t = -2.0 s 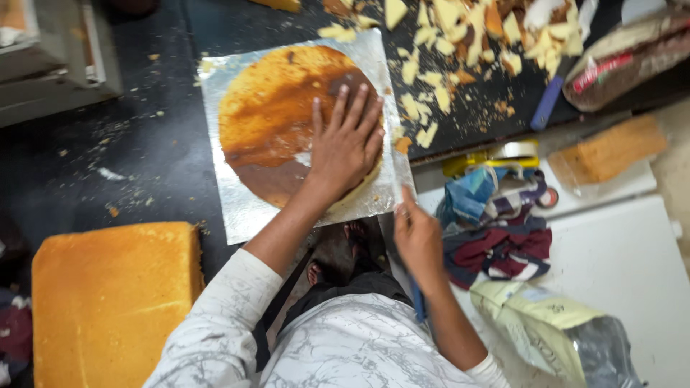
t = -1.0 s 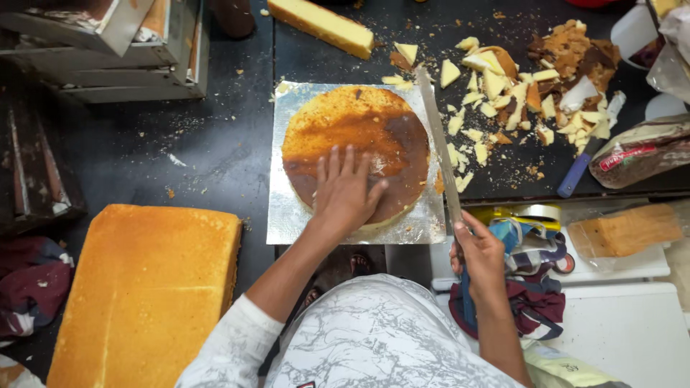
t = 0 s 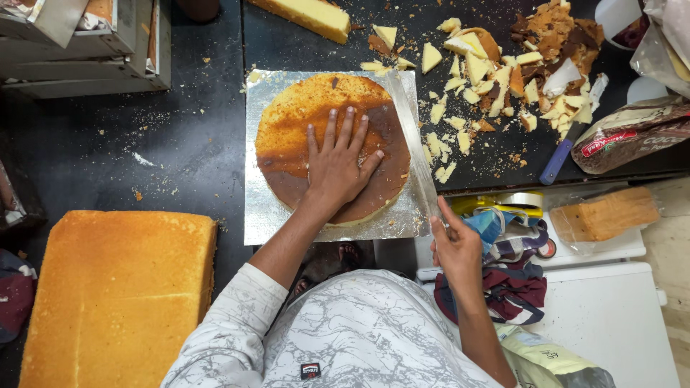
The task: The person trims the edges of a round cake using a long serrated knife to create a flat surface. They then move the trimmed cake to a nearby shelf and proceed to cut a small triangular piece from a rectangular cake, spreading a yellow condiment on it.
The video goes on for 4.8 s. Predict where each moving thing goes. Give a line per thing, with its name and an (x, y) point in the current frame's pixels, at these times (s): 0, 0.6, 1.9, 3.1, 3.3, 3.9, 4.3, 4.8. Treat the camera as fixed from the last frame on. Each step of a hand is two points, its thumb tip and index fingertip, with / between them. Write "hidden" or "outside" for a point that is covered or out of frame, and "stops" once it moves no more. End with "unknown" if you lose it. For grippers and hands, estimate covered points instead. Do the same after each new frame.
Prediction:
long serrated knife with blue handle: (425, 185) (417, 167) (423, 168) (404, 184) (403, 189) (419, 184) (402, 200) (383, 191)
left hand: (380, 153)/(364, 115) (379, 153)/(363, 114) (362, 155)/(340, 121) (361, 156)/(341, 119) (362, 156)/(340, 117) (349, 166)/(328, 130) (292, 167)/(257, 146) (284, 163)/(258, 142)
right hand: (429, 218)/(438, 197) (423, 199)/(430, 178) (430, 197)/(435, 176) (411, 218)/(416, 195) (410, 228)/(416, 204) (425, 216)/(431, 193) (409, 235)/(414, 213) (391, 222)/(394, 198)

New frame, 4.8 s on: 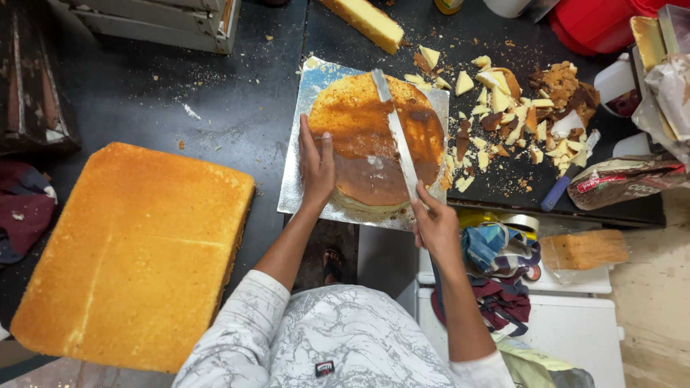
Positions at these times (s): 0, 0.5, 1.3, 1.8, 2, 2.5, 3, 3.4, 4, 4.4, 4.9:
long serrated knife with blue handle: (410, 176) (402, 171) (386, 178) (371, 180) (430, 202) (466, 194) (492, 164) (491, 162) (410, 203) (346, 190) (327, 204)
left hand: (327, 134)/(303, 115) (328, 134)/(304, 114) (331, 135)/(307, 116) (328, 133)/(306, 113) (331, 130)/(307, 106) (461, 151)/(449, 119) (483, 129)/(459, 103) (408, 140)/(388, 109) (330, 139)/(304, 123) (288, 146)/(283, 135) (312, 170)/(291, 149)
right hand: (415, 203)/(418, 185) (407, 201)/(409, 183) (391, 208)/(394, 190) (380, 210)/(381, 189) (436, 216)/(435, 198) (468, 213)/(467, 197) (480, 191)/(495, 173) (491, 190)/(508, 168) (413, 236)/(419, 214) (352, 231)/(361, 193) (334, 244)/(338, 207)

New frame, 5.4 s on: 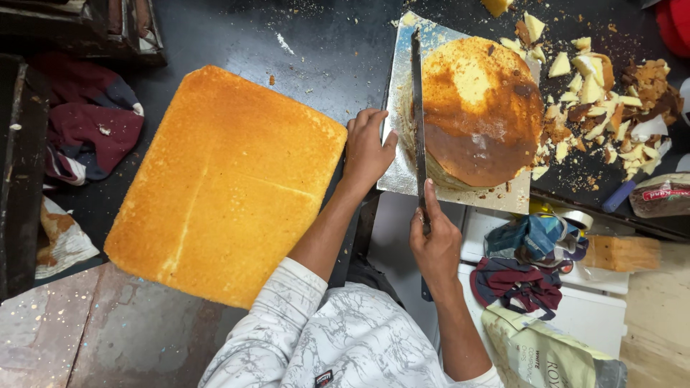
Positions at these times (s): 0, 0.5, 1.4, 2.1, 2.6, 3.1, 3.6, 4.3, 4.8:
long serrated knife with blue handle: (420, 167) (416, 170) (405, 203) (496, 197) (504, 176) (505, 173) (493, 196) (480, 201) (475, 200)
left hand: (394, 133)/(385, 112) (393, 133)/(384, 113) (391, 134)/(383, 113) (431, 130)/(409, 101) (454, 120)/(413, 89) (543, 158)/(549, 124) (535, 171)/(543, 141) (532, 183)/(536, 165) (537, 180)/(539, 160)
right hand: (420, 215)/(432, 181) (417, 206)/(426, 173) (413, 255)/(422, 223) (505, 230)/(521, 213) (528, 208)/(535, 197) (535, 213)/(545, 197) (509, 237)/(538, 217) (484, 242)/(514, 227) (474, 241)/(501, 224)

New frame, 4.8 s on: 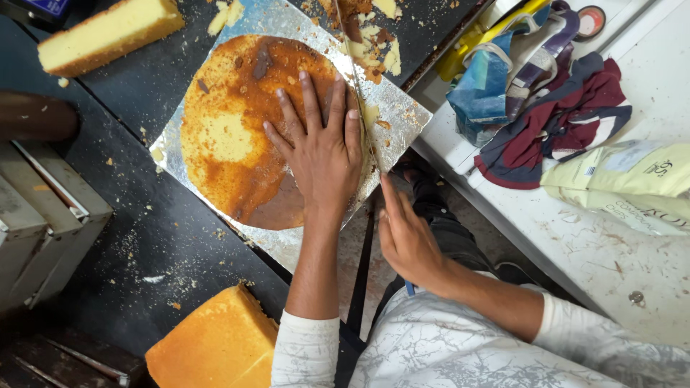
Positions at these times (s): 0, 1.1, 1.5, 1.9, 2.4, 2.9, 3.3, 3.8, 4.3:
long serrated knife with blue handle: (372, 140) (390, 79) (372, 6) outside stops
left hand: (352, 112)/(339, 81) (376, 132)/(323, 79) (300, 115)/(251, 94) (183, 139)/(176, 131) (161, 83)/(170, 68) (191, 71)/(192, 49) (136, 69)/(164, 41) (269, 91)/(224, 72) (316, 122)/(278, 101)
right hand: (382, 214)/(387, 169) (418, 117)/(401, 76) (375, 41)/(368, 7) (267, 12)/(262, 6) outside (236, 20)/(221, 21) (215, 61)/(195, 45) (264, 66)/(237, 26) (299, 104)/(276, 66)

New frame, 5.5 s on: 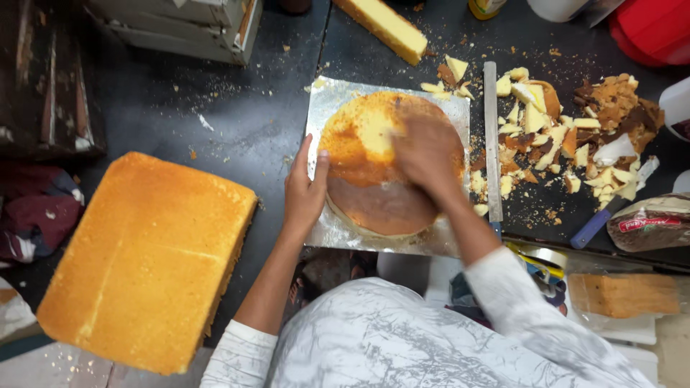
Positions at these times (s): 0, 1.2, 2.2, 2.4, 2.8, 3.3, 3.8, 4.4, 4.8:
left hand: (324, 155)/(308, 135) (357, 112)/(336, 94) (371, 239)/(382, 200) (374, 225)/(386, 197) (378, 225)/(382, 195) (381, 199)/(373, 160) (409, 195)/(401, 153) (352, 190)/(329, 147) (330, 167)/(310, 145)
right hand: (394, 136)/(405, 123) (534, 172)/(524, 183) (401, 246)/(397, 204) (403, 237)/(396, 206) (402, 236)/(396, 205) (420, 220)/(404, 196) (443, 196)/(447, 171) (477, 153)/(493, 129) (375, 125)/(397, 107)

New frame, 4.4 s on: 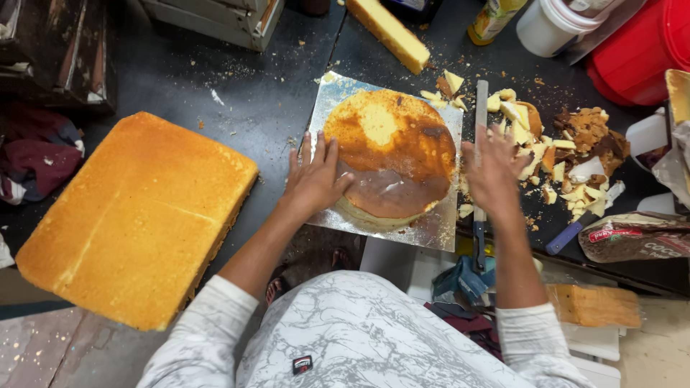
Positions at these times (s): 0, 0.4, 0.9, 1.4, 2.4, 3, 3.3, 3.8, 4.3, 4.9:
round layered sponge cake: (388, 156) (388, 156) (388, 156) (388, 156) (393, 156) (406, 143) (401, 138) (329, 118) (444, 78) (402, 58)
square silver foil cake board: (382, 163) (382, 163) (382, 163) (382, 163) (384, 163) (389, 154) (375, 144) (313, 131) (417, 67) (387, 78)
left hand: (353, 176)/(333, 137) (335, 152)/(315, 134) (388, 139)/(373, 105) (405, 147)/(389, 117) (338, 177)/(298, 165) (345, 132)/(330, 122) (253, 130)/(318, 128) (276, 107)/(329, 98) (402, 23)/(403, 36) (331, 72)/(378, 58)
right hand: (467, 145)/(481, 128) (376, 118)/(396, 107) (402, 143)/(419, 123) (428, 133)/(432, 116) (467, 189)/(470, 194) (482, 175)/(473, 174) (472, 167)/(453, 157) (445, 73)/(434, 58) (461, 31)/(417, 28) outside

